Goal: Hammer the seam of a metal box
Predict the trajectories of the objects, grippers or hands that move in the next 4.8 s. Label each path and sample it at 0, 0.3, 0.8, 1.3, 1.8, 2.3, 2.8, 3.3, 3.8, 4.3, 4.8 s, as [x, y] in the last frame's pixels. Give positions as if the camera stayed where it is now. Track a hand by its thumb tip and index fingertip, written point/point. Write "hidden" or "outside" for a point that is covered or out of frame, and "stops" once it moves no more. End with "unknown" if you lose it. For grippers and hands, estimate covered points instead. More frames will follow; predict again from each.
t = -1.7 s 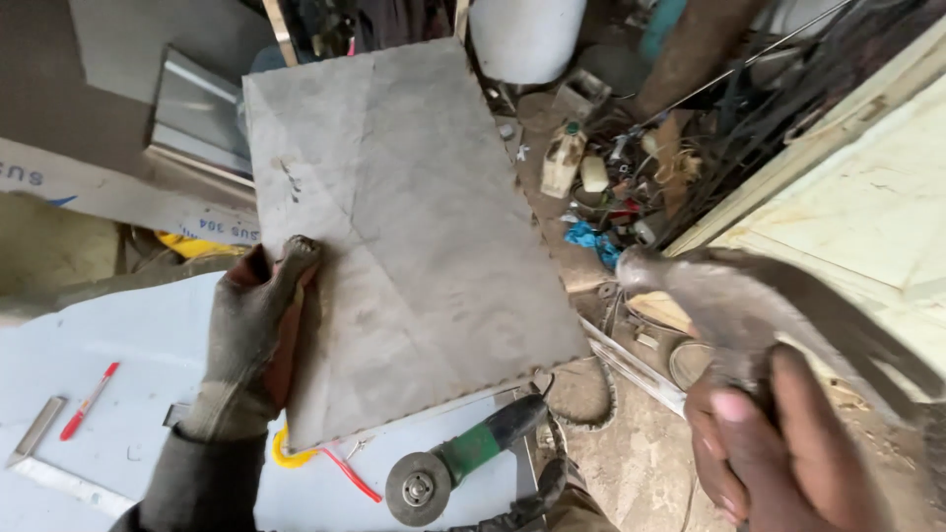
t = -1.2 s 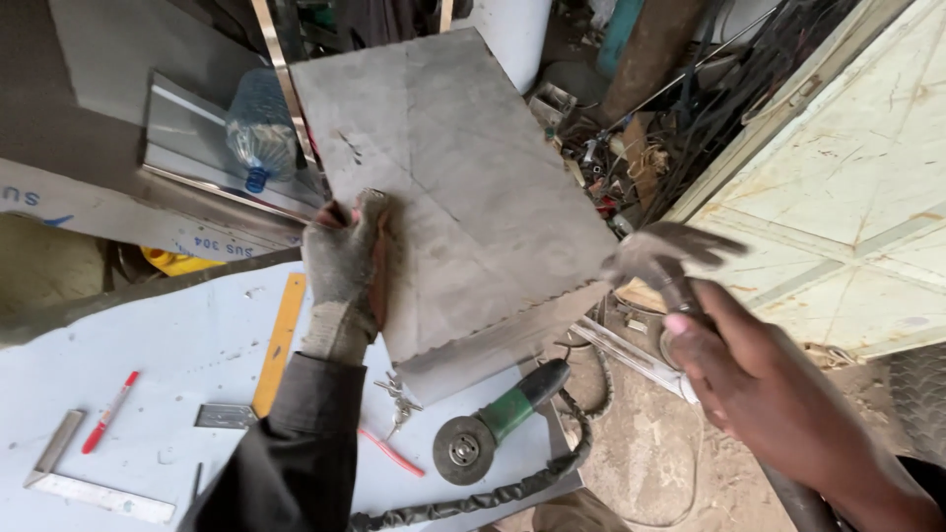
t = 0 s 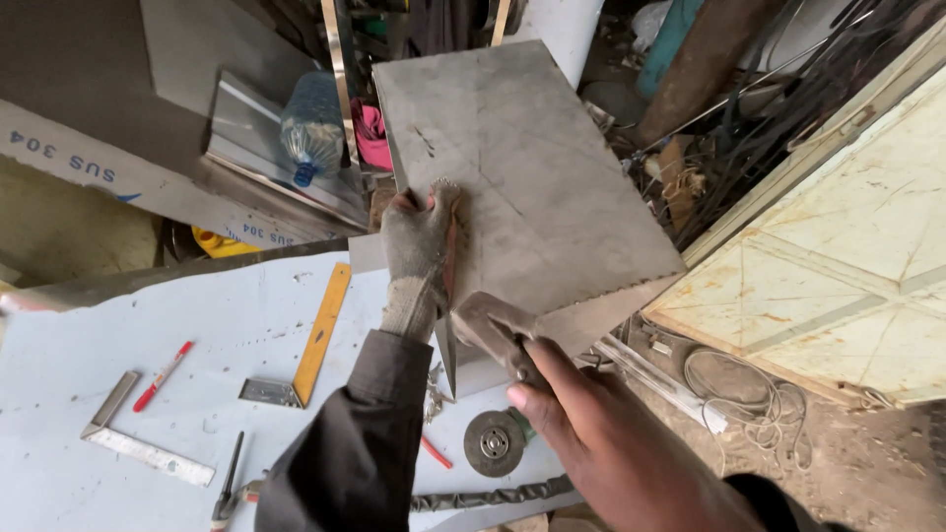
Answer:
stainless steel box: [517, 207] [524, 216] [535, 213] [593, 153] [507, 100] [383, 161] [398, 129] [400, 130] [397, 129] [401, 124] [405, 122]
claw hammer: [529, 377] [559, 393] [871, 341] [880, 304] [885, 284] [737, 247] [699, 149] [647, 153] [613, 142] [627, 129] [642, 64]
left hand: [443, 187]/[440, 212] [439, 217]/[430, 222] [474, 363]/[497, 355] [557, 217]/[568, 209] [369, 33]/[359, 48] [231, 161]/[215, 149] [471, 217]/[470, 189] [479, 215]/[469, 196] [479, 206]/[473, 193] [487, 223]/[480, 186] [493, 215]/[483, 180]
right hand: [520, 390]/[516, 352] [559, 438]/[550, 391] [868, 348]/[822, 311] [870, 310]/[835, 288] [874, 291]/[845, 277] [736, 250]/[723, 260] [689, 152]/[652, 148] [636, 167]/[609, 121] [619, 136]/[594, 139] [613, 114]/[584, 84] [627, 41]/[601, 26]

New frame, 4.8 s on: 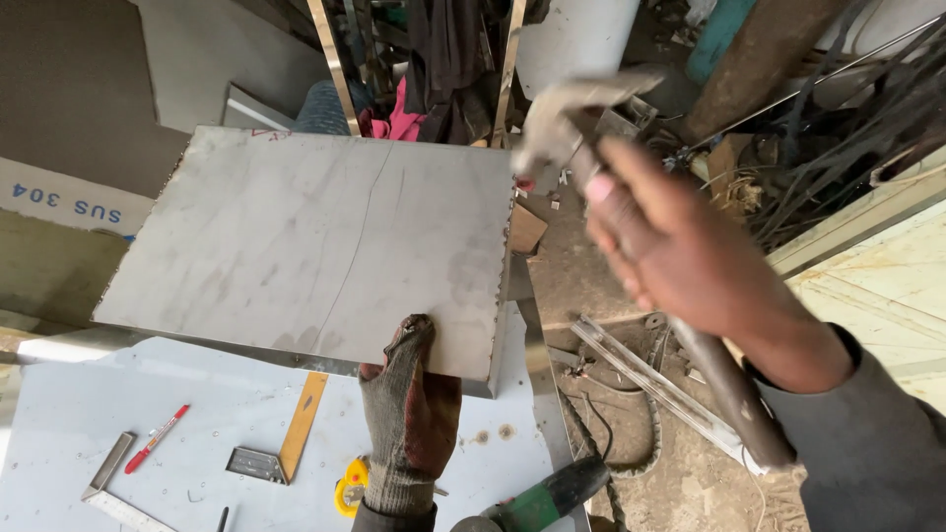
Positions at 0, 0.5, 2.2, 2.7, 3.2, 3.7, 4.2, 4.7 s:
stainless steel box: [328, 254] [324, 256] [318, 253] [318, 266] [327, 265] [410, 254] [474, 319] [474, 307]
claw hammer: [621, 222] [623, 174] [594, 242] [580, 213] [662, 297] [777, 339] [776, 281] [610, 118]
left hand: [445, 355]/[427, 324] [444, 362]/[426, 326] [443, 361]/[427, 325] [451, 366]/[434, 329] [503, 327]/[484, 370] [215, 168]/[188, 91] [351, 167]/[355, 155] [359, 193]/[351, 163]
right hand: [596, 195]/[566, 156] [607, 159]/[593, 157] [578, 221]/[591, 198] [557, 200]/[563, 190] [636, 271]/[637, 275] [741, 309]/[749, 306] [757, 245]/[724, 241] [595, 69]/[574, 54]

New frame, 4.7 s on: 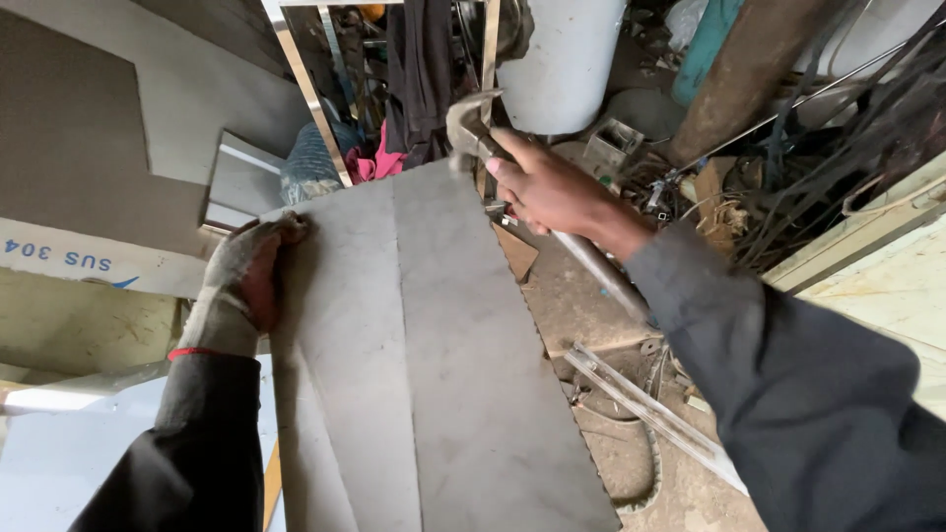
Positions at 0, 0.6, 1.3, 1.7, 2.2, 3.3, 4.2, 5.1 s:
stainless steel box: [421, 362] [423, 368] [421, 373] [419, 367] [403, 388] [381, 462] [376, 438] [325, 489]
claw hammer: [525, 185] [563, 227] [634, 404] [677, 492] outside outside outside outside
left hand: [298, 257]/[293, 227] [291, 275]/[284, 226] [295, 231]/[297, 215] [287, 243]/[294, 224] [283, 281]/[284, 266] outside outside outside
right hand: [501, 143]/[486, 125] [539, 216]/[534, 167] [594, 410]/[606, 330] [655, 524]/[657, 429] outside outside outside outside

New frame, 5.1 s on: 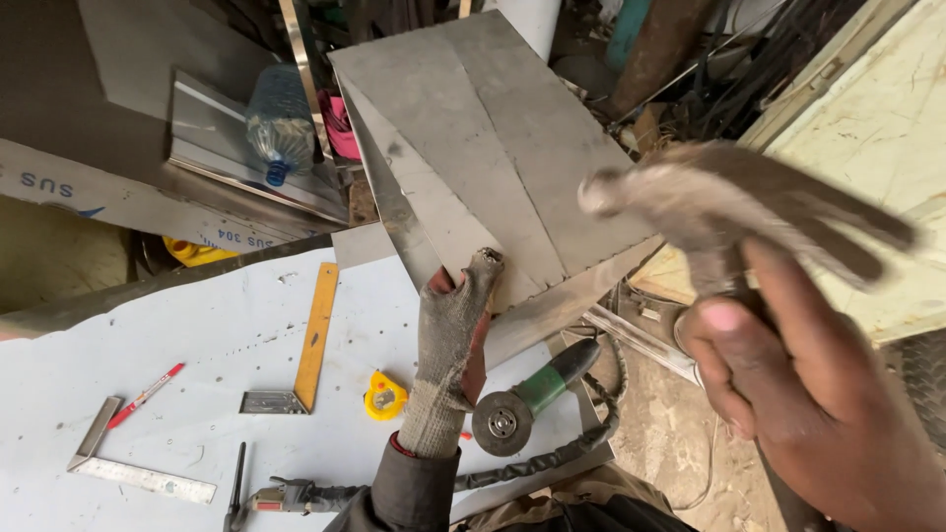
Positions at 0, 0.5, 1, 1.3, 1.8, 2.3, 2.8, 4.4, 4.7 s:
stainless steel box: [488, 177] [495, 181] [499, 174] [500, 166] [492, 182] [497, 198] [494, 188] [477, 199] [474, 199]
claw hammer: [727, 296] [613, 340] [578, 362] [594, 352] [595, 344] [685, 308] [799, 302] [739, 264] [650, 303]
left hand: [487, 265]/[451, 292] [486, 273]/[445, 301] [489, 314]/[454, 299] [487, 309]/[456, 294] [465, 302]/[452, 289] [474, 321]/[472, 284] [512, 340]/[513, 321] [377, 161]/[363, 162] [556, 355]/[548, 356]
right hand: [697, 316]/[676, 325] [595, 371]/[580, 310] [569, 381]/[541, 300] [590, 386]/[571, 319] [586, 370]/[578, 327] [672, 328]/[654, 290] [789, 300]/[766, 230] [719, 239]/[719, 242] [633, 271]/[625, 271]

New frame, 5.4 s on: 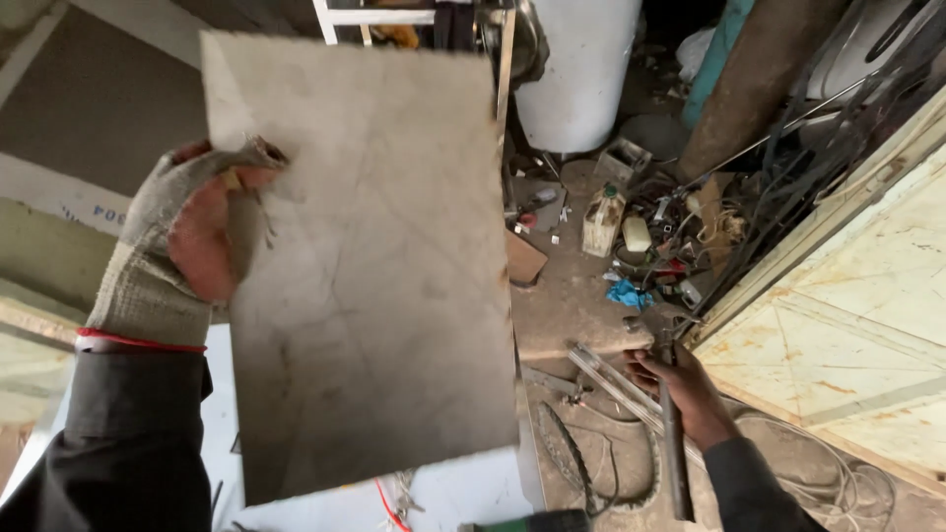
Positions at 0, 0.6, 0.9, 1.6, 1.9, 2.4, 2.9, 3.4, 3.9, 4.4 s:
stainless steel box: [370, 266] [397, 302] [401, 300] [398, 302] [404, 309] [389, 298] [383, 295] [382, 294] [372, 308] [367, 317]
claw hammer: [670, 399] [625, 174] [567, 179] [591, 189] [562, 265] [553, 324] [556, 394] [494, 466] [512, 522] [407, 507]
left hand: [264, 261]/[272, 253] [375, 181]/[369, 170] [365, 170]/[351, 191] [366, 183]/[361, 179] [363, 181]/[354, 159] [304, 279]/[312, 284] [259, 312]/[272, 316] [273, 311]/[285, 306] [258, 316]/[269, 314] [251, 316]/[267, 302]
right hand: [633, 350]/[642, 349] [604, 132]/[599, 138] [539, 147]/[534, 128] [567, 148]/[566, 140] [534, 248]/[536, 207] [517, 315]/[524, 320] [531, 377]/[523, 372] [472, 431]/[485, 421] [460, 503]/[517, 471] outside/[402, 518]

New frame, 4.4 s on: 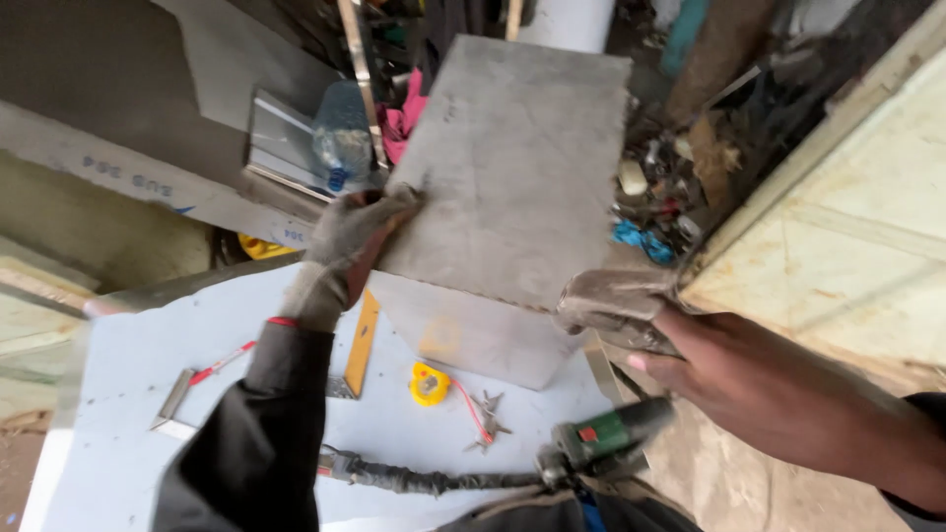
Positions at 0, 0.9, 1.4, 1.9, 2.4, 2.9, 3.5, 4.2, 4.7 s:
stainless steel box: [503, 207] [502, 193] [521, 175] [535, 159] [537, 169] [535, 169] [558, 160] [521, 188] [521, 188]
claw hammer: [650, 332] [411, 259] outside [608, 32] [710, 27] [705, 82] [785, 273] [779, 327] [567, 138]
left hand: [415, 193]/[424, 182] [320, 236]/[353, 237] [399, 187]/[398, 231] [401, 179]/[400, 234] [402, 191]/[397, 232] [406, 193]/[400, 222] [403, 185]/[403, 182] [348, 303]/[338, 267] [553, 66]/[617, 52]
right hand: [683, 362]/[639, 348] [415, 277]/[400, 248] outside outside outside [681, 49]/[683, 26] [763, 240]/[745, 224] [745, 312]/[730, 308] [552, 175]/[553, 87]

